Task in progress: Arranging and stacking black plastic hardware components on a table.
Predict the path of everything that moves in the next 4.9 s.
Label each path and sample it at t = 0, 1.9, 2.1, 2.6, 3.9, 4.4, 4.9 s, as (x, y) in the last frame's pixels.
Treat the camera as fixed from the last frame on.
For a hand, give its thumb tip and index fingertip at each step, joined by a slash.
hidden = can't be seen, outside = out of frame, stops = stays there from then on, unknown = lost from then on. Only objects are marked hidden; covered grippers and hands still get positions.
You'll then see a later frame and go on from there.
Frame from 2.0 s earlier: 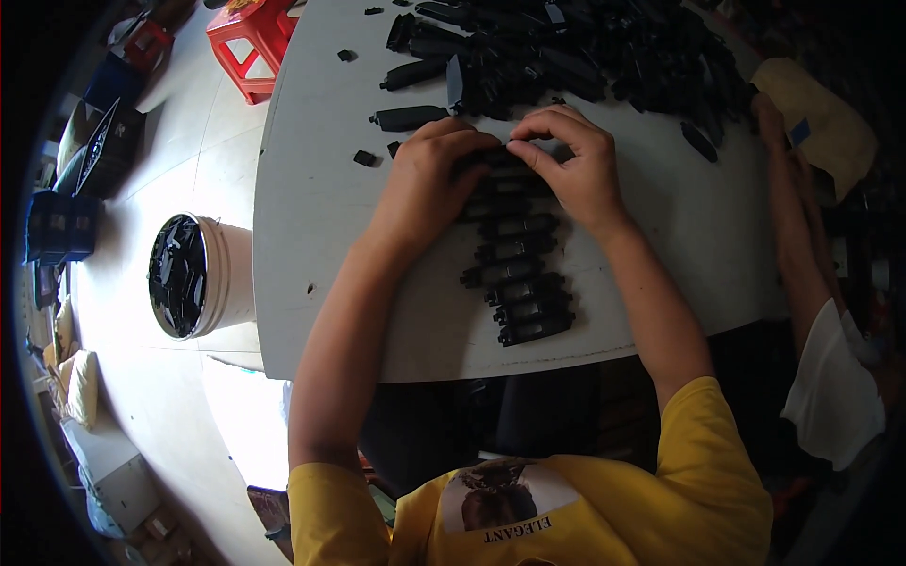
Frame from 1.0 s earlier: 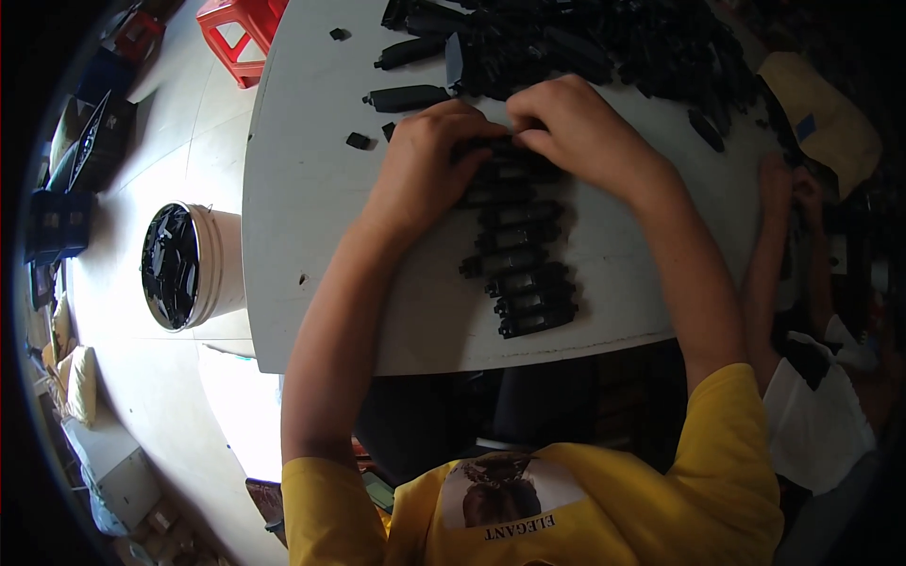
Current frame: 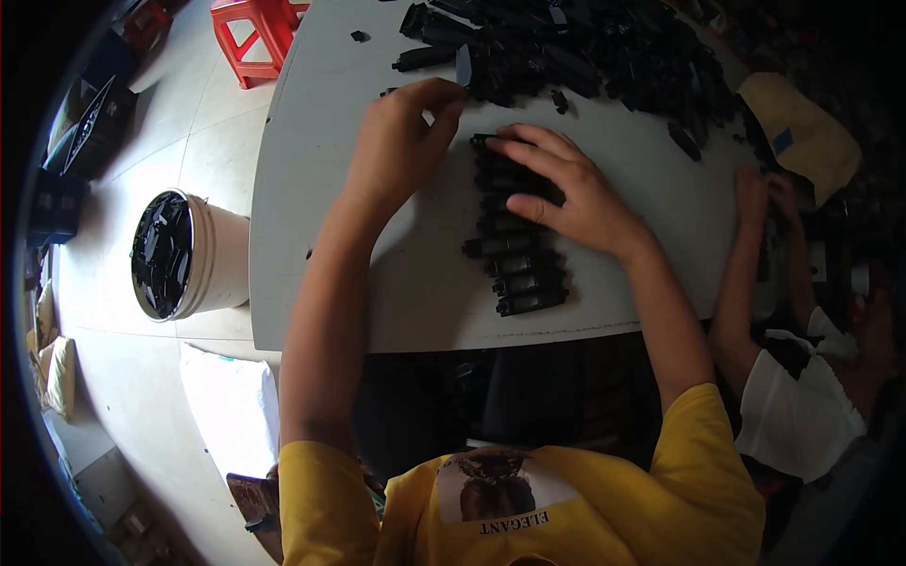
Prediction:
row of black plastic parts: (515, 226) (530, 234) (547, 236) (669, 303) (500, 254) (495, 244) (495, 244)
small black plastic clip: (403, 125) (403, 125) (403, 125) (403, 125) (400, 127) (593, 142) (570, 175)
left hand: (457, 112)/(460, 94) (488, 281)/(495, 210) (472, 274)/(456, 195) (389, 208)/(398, 174) (445, 227)/(449, 200) (567, 286)/(573, 251) (596, 279)/(587, 229)
right hand: (503, 207)/(491, 147) (526, 275)/(546, 210) (505, 267)/(539, 203) (740, 324)/(755, 282) (417, 124)/(410, 115) (580, 122)/(571, 127) (578, 171)/(568, 159)

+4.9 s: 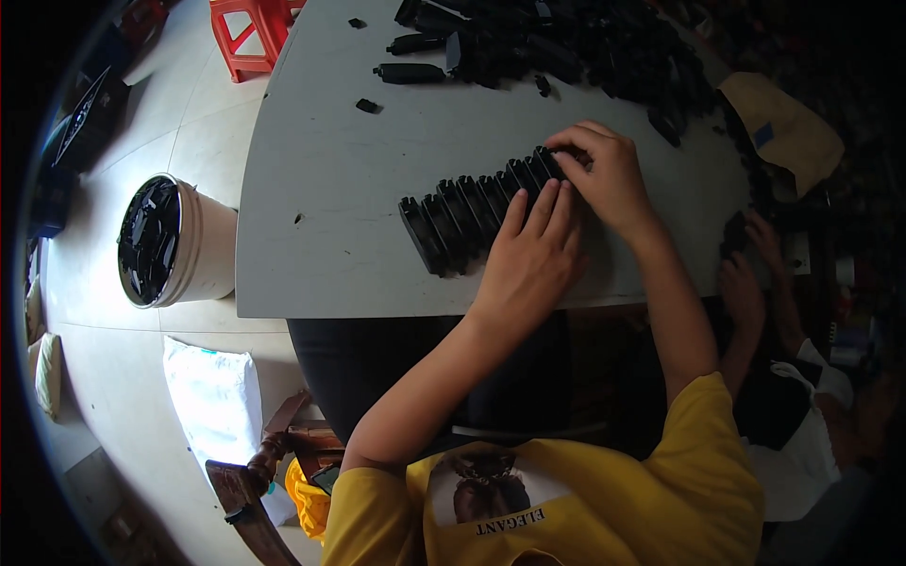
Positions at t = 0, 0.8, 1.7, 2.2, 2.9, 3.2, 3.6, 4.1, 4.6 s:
small black plastic clip: (368, 106) (368, 106) (557, 154) (540, 163) hidden hidden hidden hidden hidden
left hand: (582, 255)/(572, 206) (568, 251)/(579, 213) (568, 251)/(570, 220) (568, 250)/(566, 227) (551, 274)/(553, 242) (549, 280)/(553, 247) (553, 281)/(556, 250) (554, 286)/(558, 256) (562, 294)/(563, 266)
right hand: (563, 151)/(554, 140) (411, 108)/(393, 99) (560, 162)/(558, 147) (547, 168)/(544, 157) (393, 94)/(366, 67) (410, 73)/(398, 44) (521, 60)/(498, 36) (466, 7)/outside (465, 15)/outside

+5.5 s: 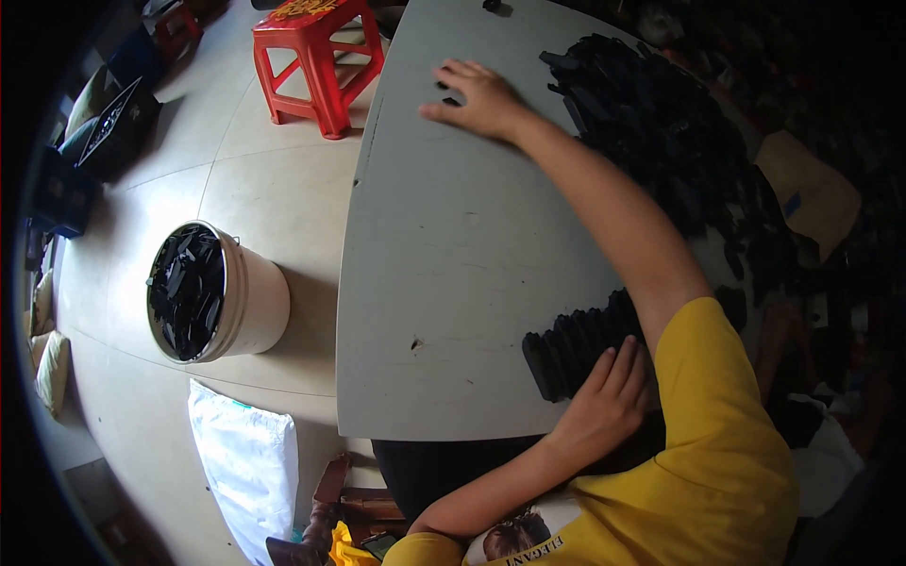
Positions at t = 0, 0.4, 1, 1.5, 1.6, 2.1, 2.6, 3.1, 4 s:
small black plastic clip: (452, 102) (509, 205) (569, 243) stops
small black plastic clip: hidden hidden (581, 236) (581, 236) (581, 236) (581, 236) (581, 236) (608, 244) (600, 288)
left hand: (636, 399)/(638, 370) (626, 383)/(632, 360) (619, 377)/(631, 357) (619, 377)/(629, 356) (621, 379)/(629, 355) (617, 370)/(629, 346) (622, 374)/(624, 352) stops
right hand: (428, 99)/(441, 66) (513, 196)/(486, 180) (603, 202)/(588, 188) (579, 201)/(580, 190) (580, 204)/(580, 192) (622, 283)/(618, 277) (620, 273)/(613, 263) (610, 248)/(606, 237) (610, 301)/(607, 297)

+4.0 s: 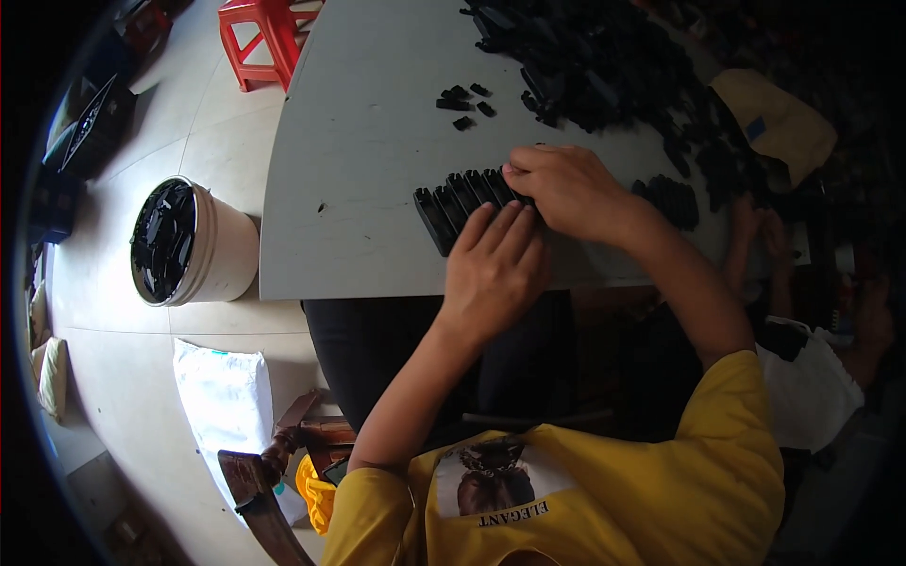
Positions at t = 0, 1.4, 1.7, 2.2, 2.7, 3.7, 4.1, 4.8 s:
small black plastic clip: (463, 123) (463, 123) (463, 123) (463, 123) (481, 156) (476, 176) hidden hidden
small black plastic clip: (486, 109) (497, 175) (496, 176) hidden hidden hidden hidden hidden
small black plastic clip: (480, 89) (480, 89) (480, 89) (480, 89) (480, 89) (480, 89) (480, 89) (485, 136)
left hand: (536, 247)/(532, 233) (508, 246)/(507, 223) (506, 248)/(512, 223) (502, 252)/(509, 228) (499, 245)/(501, 223) (502, 245)/(502, 228) (506, 247)/(501, 231) (494, 246)/(493, 232)
right hand: (518, 182)/(518, 181) (507, 188)/(496, 176) (510, 188)/(496, 170) (506, 153)/(483, 141) (492, 160)/(487, 150) (501, 186)/(483, 174) (501, 185)/(479, 185) (489, 145)/(486, 131)

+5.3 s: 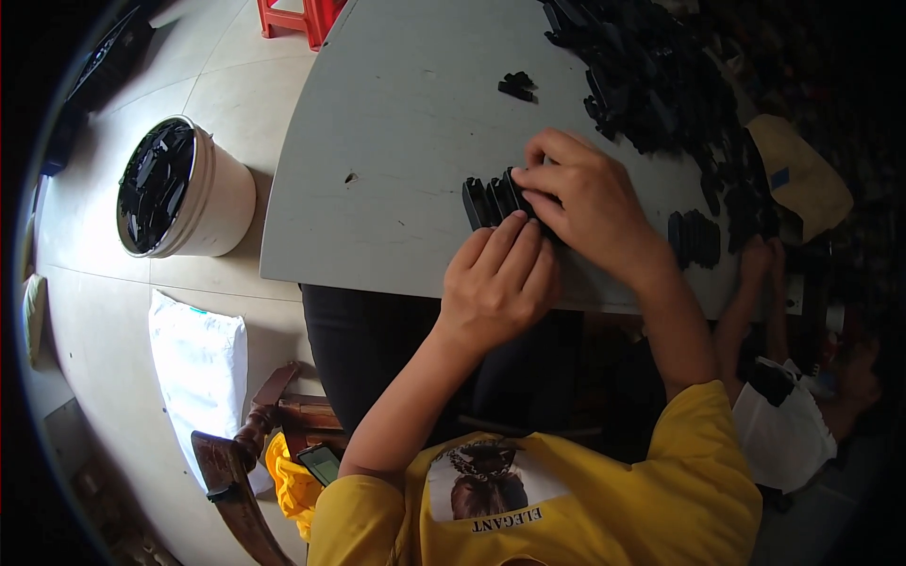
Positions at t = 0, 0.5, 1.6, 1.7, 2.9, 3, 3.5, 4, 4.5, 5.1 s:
left hand: (537, 248)/(541, 239) (538, 252)/(539, 237) (508, 249)/(515, 233) (506, 249)/(514, 233) (513, 249)/(515, 235) (513, 249)/(515, 236) (517, 252)/(514, 244) (512, 261)/(510, 255) (491, 245)/(494, 236) (505, 238)/(527, 182)
right hand: (529, 184)/(529, 178) (528, 94)/(522, 86) (525, 182)/(521, 169) (527, 181)/(524, 170) (517, 84)/(509, 73) (521, 82)/(513, 72) (504, 183)/(488, 171) (496, 204)/(512, 206) (487, 195)/(480, 195) (532, 197)/(554, 151)

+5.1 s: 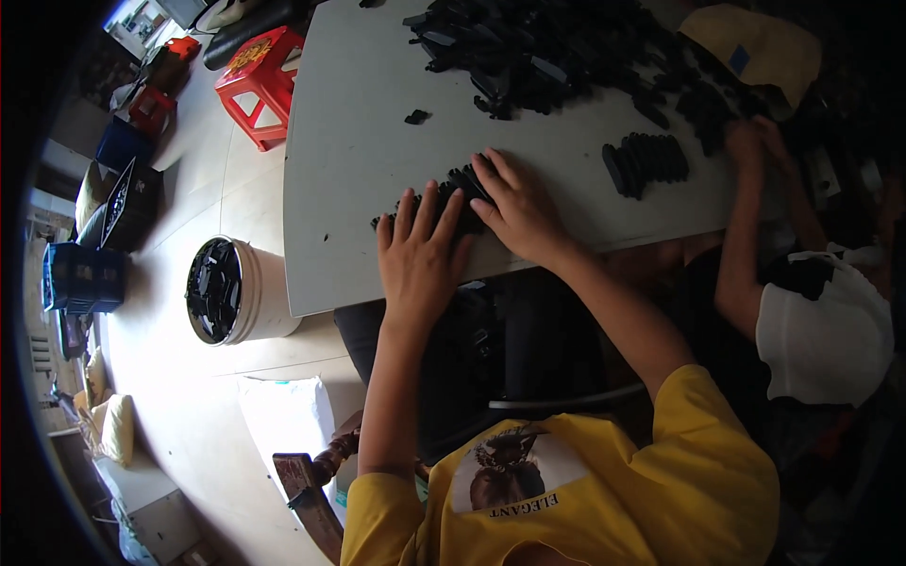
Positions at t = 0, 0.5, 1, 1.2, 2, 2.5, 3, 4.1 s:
long white rod: (559, 403) (555, 406) (567, 209) (490, 164) (469, 145) (452, 123) (454, 123) (417, 174)
left hand: (465, 237)/(457, 188) (492, 240)/(489, 190) (485, 232)/(482, 191) (494, 234)/(489, 193) (492, 236)/(484, 203) (458, 244)/(453, 207) (458, 245)/(452, 210) (439, 266)/(438, 232)
right hand: (478, 197)/(477, 153) (592, 400)/(610, 394) (607, 307)/(588, 286) (569, 252)/(555, 198) (557, 236)/(532, 184) (545, 229)/(525, 173) (539, 243)/(515, 189) (524, 246)/(486, 199)

